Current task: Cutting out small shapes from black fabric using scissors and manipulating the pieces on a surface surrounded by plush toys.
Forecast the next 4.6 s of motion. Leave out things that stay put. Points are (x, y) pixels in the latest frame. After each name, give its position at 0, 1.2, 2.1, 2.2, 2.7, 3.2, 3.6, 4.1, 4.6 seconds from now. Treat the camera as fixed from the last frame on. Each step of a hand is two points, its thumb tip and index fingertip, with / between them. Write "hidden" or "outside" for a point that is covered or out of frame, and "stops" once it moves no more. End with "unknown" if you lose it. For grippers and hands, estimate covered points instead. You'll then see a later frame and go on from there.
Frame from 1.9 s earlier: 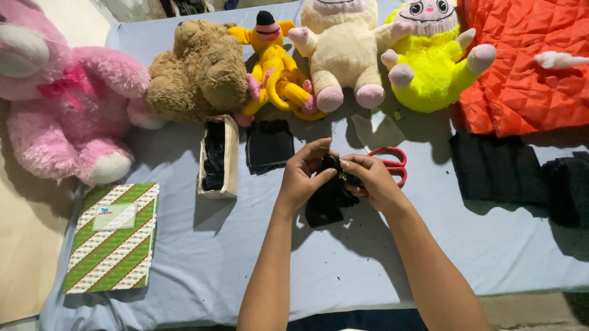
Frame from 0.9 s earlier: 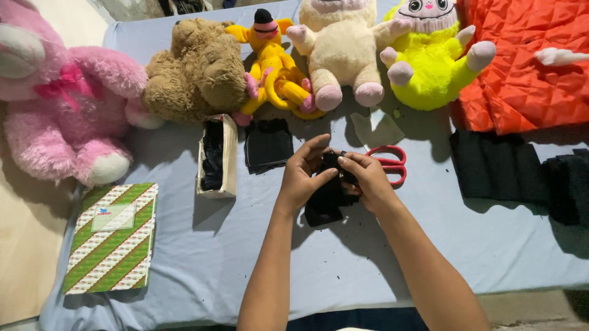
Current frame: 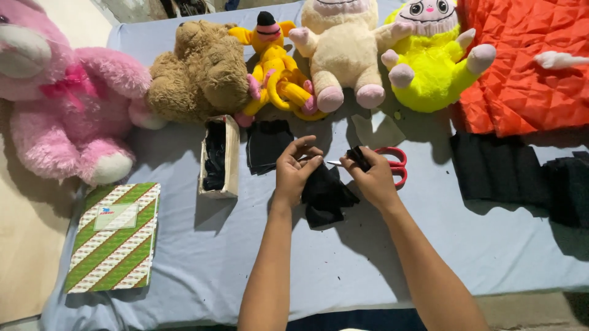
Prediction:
black fabric piece: (318, 179) (320, 172) (322, 168) (323, 165) (327, 167) (341, 164) (336, 163) (326, 170) (326, 170)
black thread snips: (359, 160) (349, 156) (358, 128) (371, 143) (354, 149) (372, 147) (368, 146) (349, 157) (341, 162)
left hand: (321, 158)/(313, 136) (329, 164)/(330, 153) (322, 153)/(315, 131) (319, 152)/(315, 130) (311, 146)/(316, 128) (312, 145)/(319, 134) (330, 151)/(329, 140) (325, 148)/(321, 140) (329, 153)/(323, 139)
right hand: (342, 160)/(344, 161) (340, 155)/(338, 150) (343, 122)/(339, 123) (361, 132)/(348, 141) (331, 157)/(335, 150) (352, 146)/(354, 146) (348, 145)/(351, 145) (334, 163)/(336, 156) (343, 150)/(336, 165)

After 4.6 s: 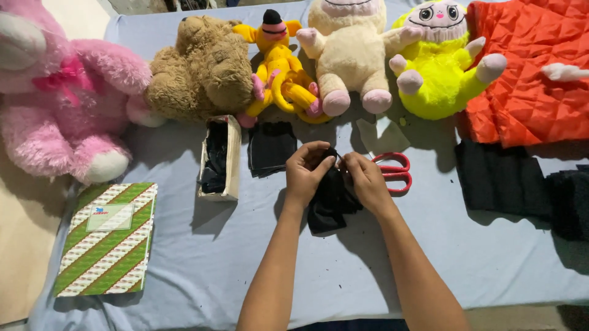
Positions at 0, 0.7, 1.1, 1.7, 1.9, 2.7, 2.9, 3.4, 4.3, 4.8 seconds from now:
black fabric piece: (330, 176) (332, 178) (330, 178) (331, 179) (333, 179) (335, 170) (343, 171) (313, 161) (274, 143) (272, 149)
black fabric piece: (329, 211) (329, 211) (329, 211) (329, 211) (329, 211) (329, 211) (329, 211) (329, 211) (329, 211) (332, 190)
black thread snips: (345, 168) (348, 173) (348, 172) (348, 172) (348, 173) (367, 157) (371, 155) (373, 155) (377, 160) (368, 151)
left hand: (334, 158)/(328, 144) (335, 164)/(328, 140) (334, 163)/(326, 139) (333, 163)/(325, 140) (334, 166)/(329, 141) (318, 154)/(317, 137) (329, 161)/(321, 139) (310, 149)/(315, 130) (306, 154)/(302, 144) (325, 158)/(327, 164)
right hand: (348, 156)/(340, 171) (343, 156)/(341, 174) (345, 155)/(341, 172) (344, 156)/(340, 173) (343, 157)/(340, 173) (347, 159)/(347, 154) (350, 155)/(351, 150) (354, 155)/(355, 150) (365, 155)/(371, 143) (359, 156)/(356, 144)

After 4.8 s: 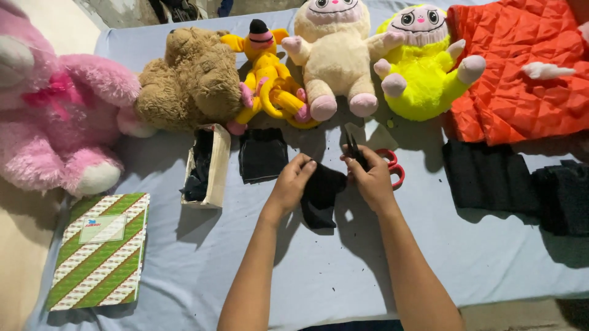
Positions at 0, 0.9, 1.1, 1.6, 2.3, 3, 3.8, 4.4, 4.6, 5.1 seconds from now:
black fabric piece: (321, 193) (300, 174) (301, 176) (307, 182) (306, 183) (301, 183) (307, 183) (313, 186) (321, 185) (318, 184)
black thread snips: (356, 154) (337, 175) (336, 176) (337, 179) (335, 182) (342, 170) (341, 165) (355, 161) stops
left hand: (313, 162)/(316, 168) (303, 152)/(301, 154) (314, 161)/(301, 161) (322, 172)/(304, 164) (318, 176)/(307, 167) (317, 174)/(306, 164) (321, 168)/(306, 161) (324, 174)/(315, 136) (337, 186)/(343, 158) (328, 174)/(333, 164)
right hand: (347, 159)/(343, 147) (336, 155)/(330, 183) (335, 158)/(329, 182) (336, 162)/(332, 183) (332, 165)/(331, 184) (343, 155)/(332, 170) (327, 176)/(328, 170) (335, 160)/(336, 161) (334, 165)/(337, 167) (330, 165)/(337, 163)

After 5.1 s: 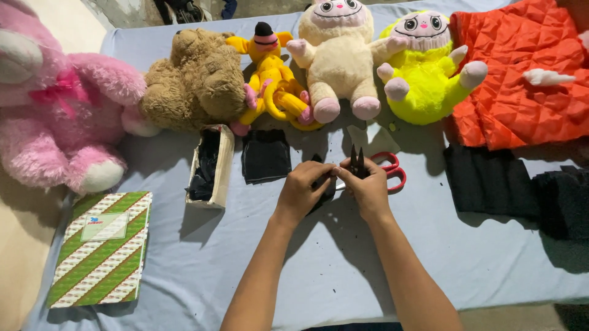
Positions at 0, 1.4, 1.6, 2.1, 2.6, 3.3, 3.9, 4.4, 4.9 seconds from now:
black fabric piece: (322, 186) (308, 191) stops
black thread snips: (357, 165) (332, 182) (332, 182) (335, 182) (337, 180) (343, 170) (327, 190) (328, 188) (328, 185)
left hand: (331, 177)/(336, 167) (317, 164)/(315, 153) (316, 165)/(313, 154) (320, 175)/(320, 158) (323, 175)/(324, 167) (320, 170)/(321, 163) (313, 163)/(314, 160) stops
right hand: (333, 168)/(340, 166) (337, 162)/(327, 188) (336, 161)/(326, 191) (338, 160)/(328, 189) (340, 159)/(330, 190) (347, 152)/(341, 178) (325, 171)/(326, 186) (325, 171)/(325, 189) (329, 168)/(325, 191)

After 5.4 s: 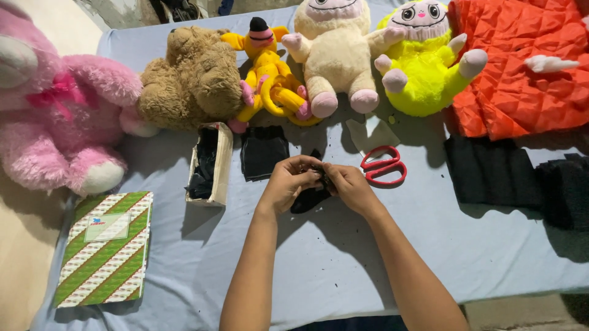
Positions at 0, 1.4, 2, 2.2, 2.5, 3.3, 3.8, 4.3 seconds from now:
black fabric piece: (309, 188) (310, 188) (310, 187) (310, 187) (310, 187) (311, 171) (313, 176) (324, 174)
black thread snips: (329, 182) (337, 175) (337, 172) (337, 172) (337, 165) (398, 137) (436, 141) (431, 153)
left hand: (322, 176)/(322, 162) (317, 170)/(320, 165) (202, 149)/(199, 148) (203, 159)/(197, 158) (232, 149)/(225, 139) (301, 157)/(299, 155) (311, 162)/(312, 151) (322, 176)/(309, 142)
right hand: (327, 163)/(327, 190) (336, 155)/(333, 181) (338, 150)/(331, 177) (337, 151)/(331, 177) (341, 152)/(329, 168) (357, 151)/(370, 140) (396, 148)/(425, 141) (340, 158)/(337, 156)

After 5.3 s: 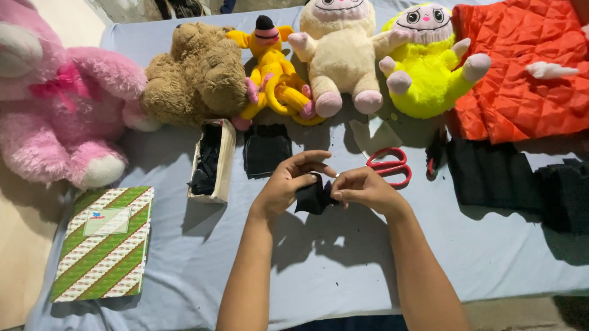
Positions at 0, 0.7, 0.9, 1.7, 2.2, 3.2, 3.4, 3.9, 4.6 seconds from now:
black fabric piece: (315, 195) (337, 180) (335, 170) (337, 172) (339, 173) (332, 188) (331, 180) (333, 173) (338, 172)
red-handled scissors: (387, 168) (387, 168) (387, 168) (378, 167) (386, 171) (421, 184) stops
left hand: (317, 179)/(329, 151) (330, 167)/(326, 152) (339, 174)/(332, 161) (315, 164)/(307, 145) (309, 164)/(323, 155) (319, 175)/(331, 156) (315, 168)/(324, 148) (320, 177)/(318, 142) (361, 196)/(341, 157)
right hand: (333, 198)/(332, 195) (337, 167)/(332, 160) (344, 165)/(341, 154) (365, 163)/(364, 152) (374, 177)/(375, 166) (341, 169)/(344, 149) (345, 179)/(347, 150) (354, 162)/(356, 146) (384, 142)/(401, 132)

